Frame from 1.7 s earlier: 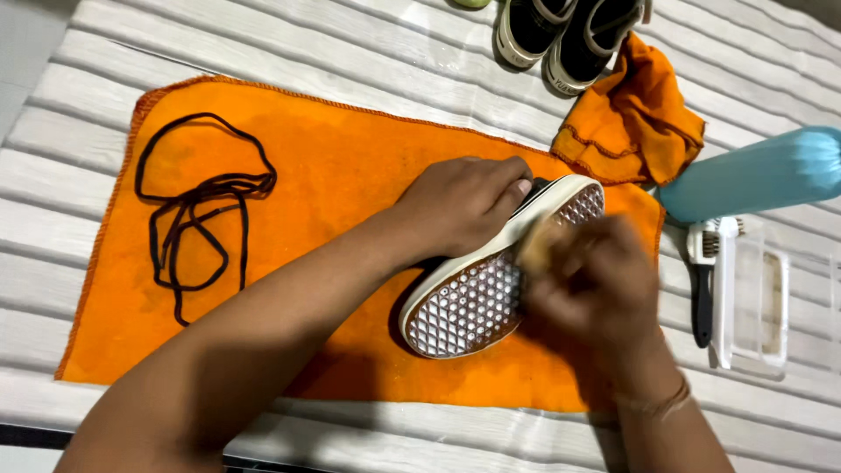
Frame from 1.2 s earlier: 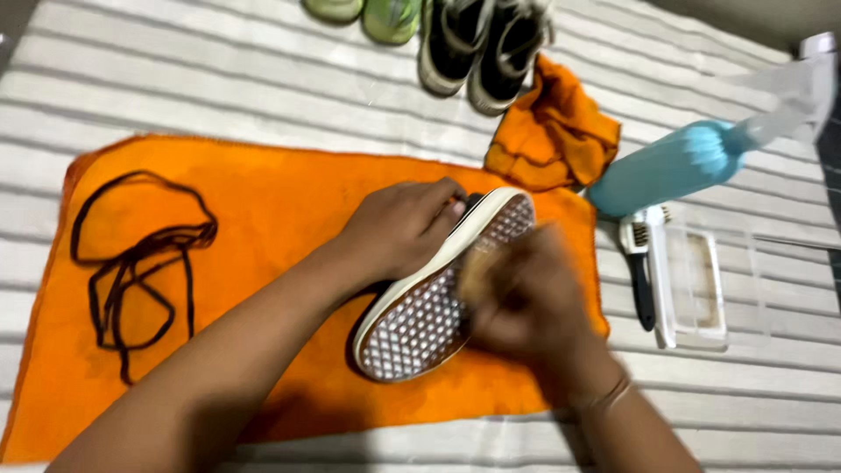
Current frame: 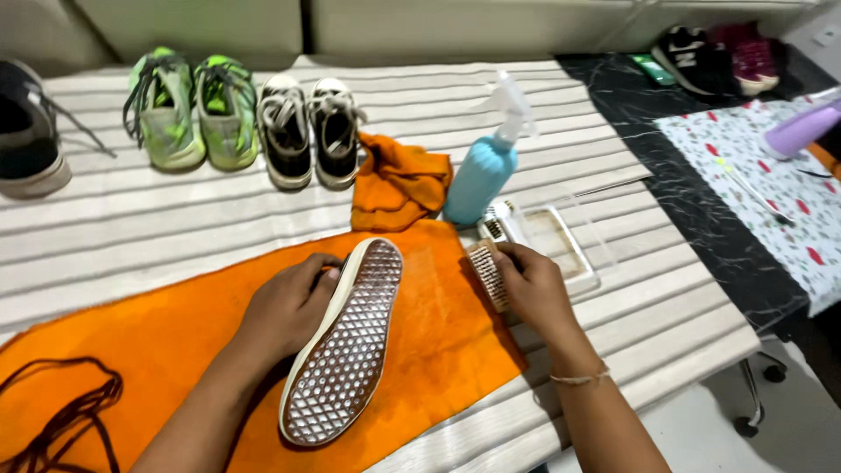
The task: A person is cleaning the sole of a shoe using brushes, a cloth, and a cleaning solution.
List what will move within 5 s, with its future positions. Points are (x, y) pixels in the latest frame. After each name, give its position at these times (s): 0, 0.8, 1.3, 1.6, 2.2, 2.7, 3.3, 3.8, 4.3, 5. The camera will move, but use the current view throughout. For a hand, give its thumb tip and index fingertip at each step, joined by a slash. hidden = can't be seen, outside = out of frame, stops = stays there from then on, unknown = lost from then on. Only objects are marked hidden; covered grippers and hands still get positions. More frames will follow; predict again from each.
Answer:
white brush with black handle: (494, 234) (498, 236) (539, 223) (582, 224) (548, 220) (550, 221) (560, 220) (361, 340) (349, 392) (352, 384)
left hand: (336, 274)/(343, 265) (333, 274)/(341, 265) (333, 273)/(342, 265) (334, 276)/(338, 274) (337, 271)/(342, 264) (337, 275)/(342, 266) (335, 273)/(340, 263) (344, 275)/(338, 277) (355, 285)/(339, 273) (347, 289)/(339, 267)
right hand: (494, 252)/(492, 244) (507, 247)/(510, 234) (535, 245)/(539, 221) (593, 238)/(579, 220) (556, 237)/(553, 221) (559, 232)/(561, 228) (573, 231)/(573, 219) (397, 345)/(362, 329) (367, 408)/(348, 377) (379, 389)/(353, 376)

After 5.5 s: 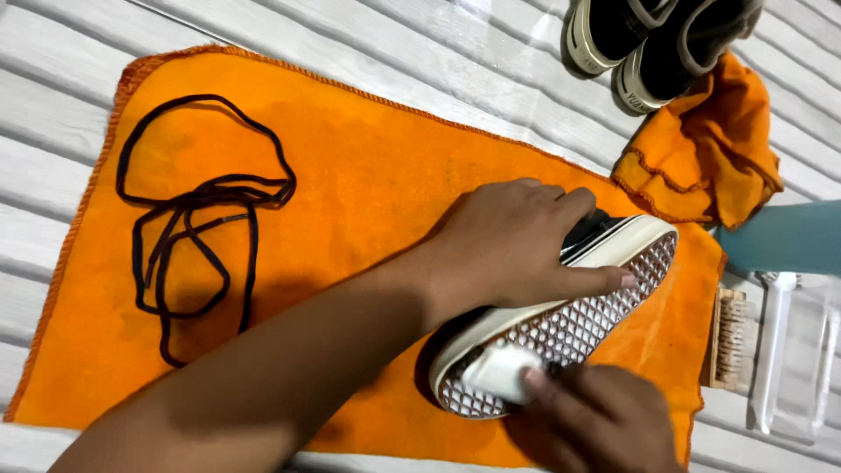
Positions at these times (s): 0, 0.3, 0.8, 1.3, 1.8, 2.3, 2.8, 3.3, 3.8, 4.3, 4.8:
white brush with black handle: (513, 376) (534, 357) (511, 368) (524, 372) (520, 361) (521, 347) (537, 351) (528, 364) (544, 342) (519, 360) (539, 334)
left hand: (631, 280)/(579, 228) (628, 284)/(577, 227) (634, 287)/(570, 234) (640, 289)/(572, 239) (640, 289)/(572, 239) (638, 288)/(571, 239) (637, 291)/(570, 238) (639, 289)/(568, 242) stops
right hand: (511, 412)/(528, 367) (546, 389)/(549, 356) (528, 399)/(526, 357) (538, 413)/(548, 366) (543, 390)/(527, 361) (543, 383)/(532, 346) (556, 390)/(554, 350) (553, 404)/(532, 364) (559, 387)/(560, 338) (527, 401)/(526, 357) (557, 371)/(553, 332)

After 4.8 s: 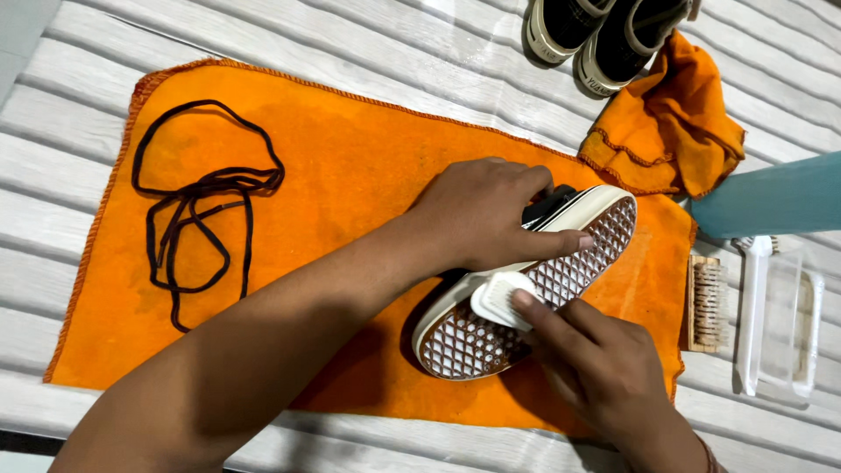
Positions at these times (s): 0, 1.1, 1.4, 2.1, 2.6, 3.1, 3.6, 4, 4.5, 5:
white brush with black handle: (513, 301) (547, 306) (500, 327) (490, 332) (507, 334) (498, 336) (498, 334) (514, 321) (514, 330) (504, 331)
right hand: (533, 336)/(523, 296) (562, 334)/(558, 302) (529, 365)/(503, 324) (505, 367)/(488, 329) (537, 375)/(511, 328) (515, 374)/(496, 334) (495, 367)/(495, 332) (543, 349)/(522, 320) (531, 365)/(515, 330) (511, 369)/(502, 333)

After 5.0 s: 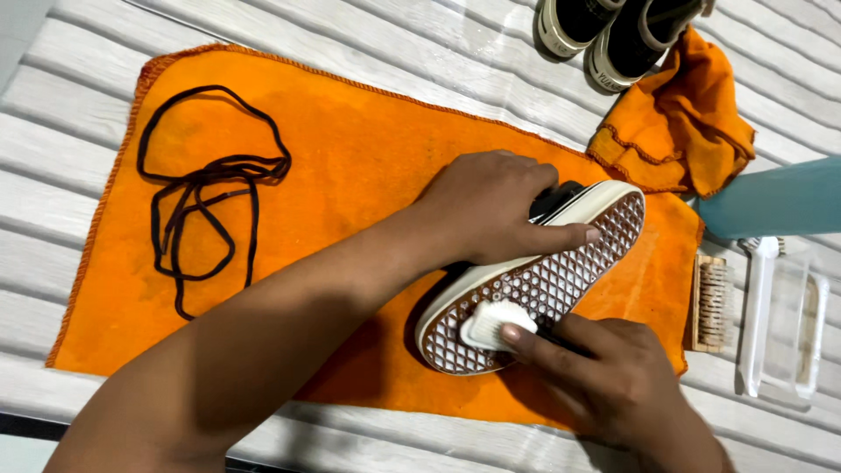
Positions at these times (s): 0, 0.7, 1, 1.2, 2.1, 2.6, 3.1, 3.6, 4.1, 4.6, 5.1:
white brush with black handle: (509, 327) (533, 315) (518, 322) (511, 346) (499, 349) (497, 349) (478, 339) (490, 356) (484, 354) (487, 335) (482, 355)
right hand: (514, 366)/(506, 330) (561, 344)/(535, 312) (533, 355)/(518, 323) (533, 371)/(510, 344) (513, 378)/(500, 347) (500, 377)/(497, 349) (484, 369)/(479, 337) (517, 387)/(487, 353) (501, 380)/(483, 351) (496, 358)/(489, 331) (500, 382)/(480, 347)

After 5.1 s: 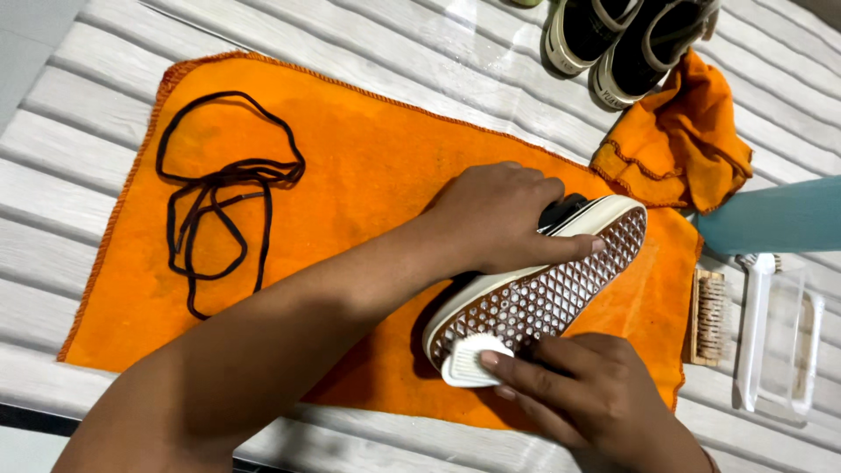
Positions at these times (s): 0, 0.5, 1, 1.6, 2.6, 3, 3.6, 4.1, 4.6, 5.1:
white brush with black handle: (486, 361) (493, 357) (499, 349) (488, 334) (448, 387) (463, 372) (487, 373) (461, 352) (449, 382) (493, 376)
right hand: (503, 389)/(484, 353) (511, 389)/(492, 349) (515, 381)/(501, 341) (503, 361)/(491, 330) (458, 412)/(442, 381) (471, 402)/(465, 363) (503, 400)/(485, 364) (485, 384)/(465, 349) (457, 405)/(445, 376) (504, 403)/(489, 372)

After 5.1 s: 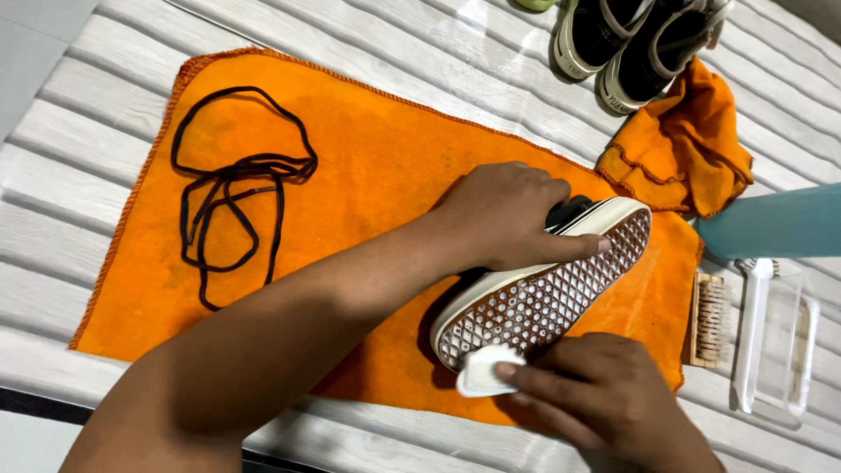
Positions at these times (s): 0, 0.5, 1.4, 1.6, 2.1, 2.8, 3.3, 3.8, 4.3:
white brush with black handle: (501, 372) (526, 344) (528, 374) (548, 361) (532, 370) (519, 386) (544, 358) (547, 351) (521, 373)
right hand: (511, 399)/(497, 368) (535, 382)/(537, 345) (507, 395)/(537, 362) (523, 379)/(552, 345) (514, 392)/(532, 358) (508, 401)/(519, 373) (533, 372)/(550, 346) (534, 366)/(557, 342) (512, 392)/(530, 371)

